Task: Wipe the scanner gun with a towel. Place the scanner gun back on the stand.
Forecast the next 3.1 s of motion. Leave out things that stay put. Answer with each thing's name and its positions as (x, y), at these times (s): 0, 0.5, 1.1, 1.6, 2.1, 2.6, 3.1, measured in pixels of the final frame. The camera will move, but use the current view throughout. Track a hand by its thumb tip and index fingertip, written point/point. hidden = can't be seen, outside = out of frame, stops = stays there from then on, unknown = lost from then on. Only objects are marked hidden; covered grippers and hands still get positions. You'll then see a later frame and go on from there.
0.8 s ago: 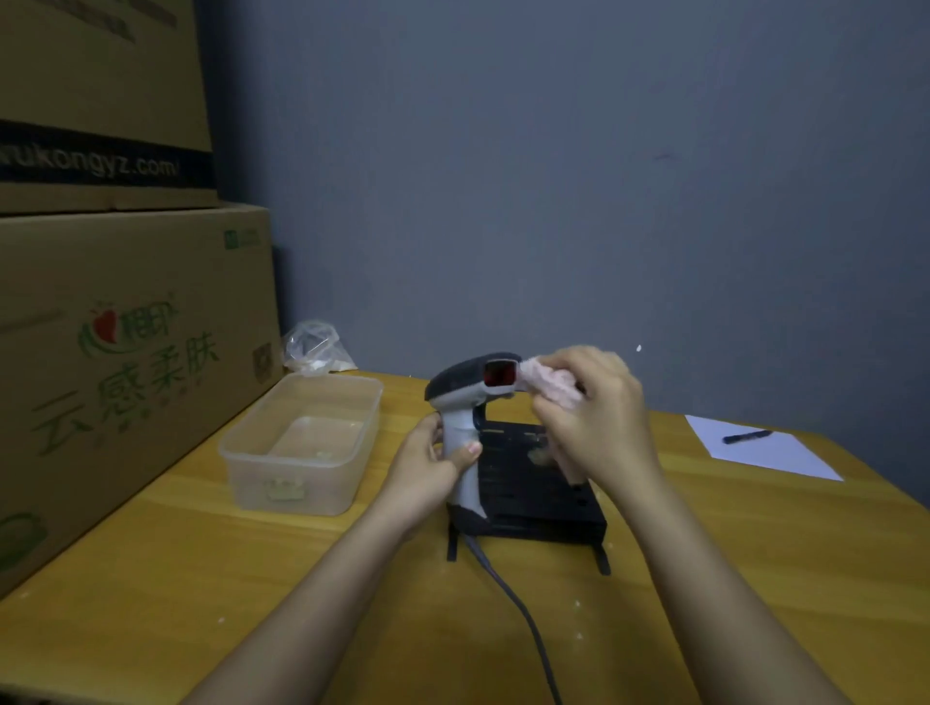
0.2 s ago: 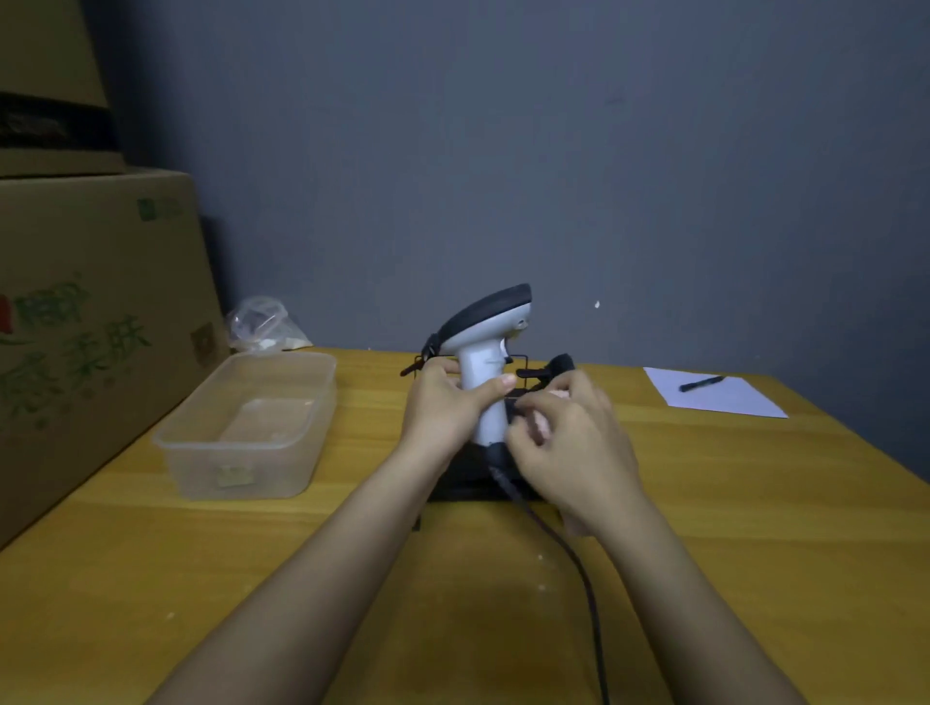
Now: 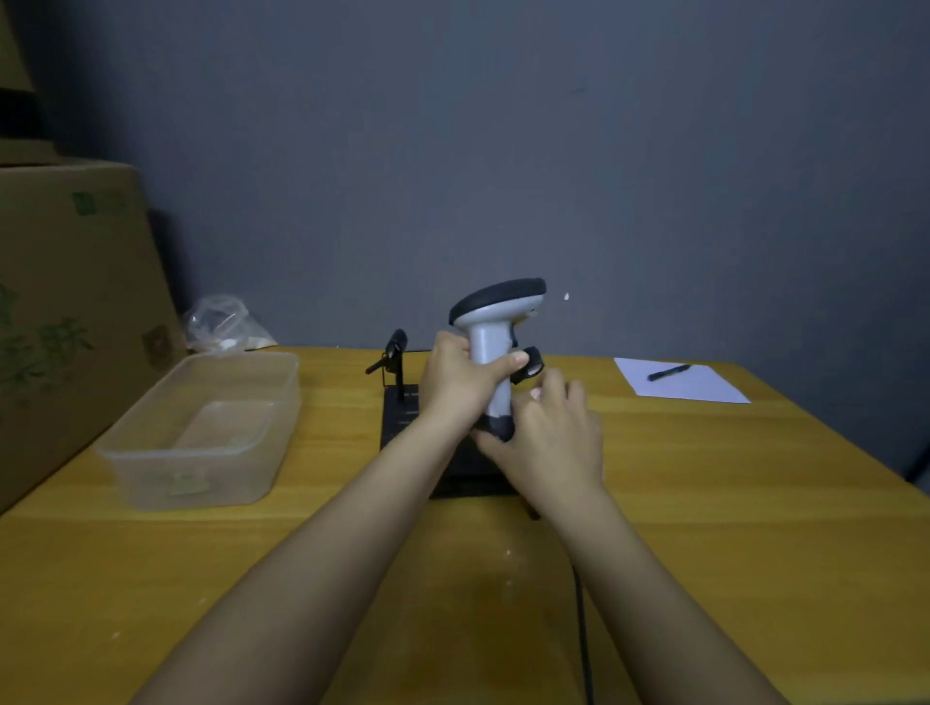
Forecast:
gray and black barcode scanner gun: (491, 342) (544, 302) (549, 320) (548, 330) (529, 347) stops
small pink towel: (536, 394) (559, 404) (581, 414) (574, 429) (555, 458) (574, 441) (552, 406)
left hand: (526, 347)/(479, 345) (571, 315)/(563, 323) (514, 385)/(510, 347) (512, 385)/(510, 378) (513, 384)/(512, 379) (509, 384)/(498, 367) (466, 375)/(462, 354)
right hand: (478, 420)/(517, 405) (550, 356)/(569, 364) (555, 345)/(559, 373) (553, 359)/(551, 382) (523, 379)/(531, 402) (541, 365)/(548, 399) (544, 340)/(536, 339)

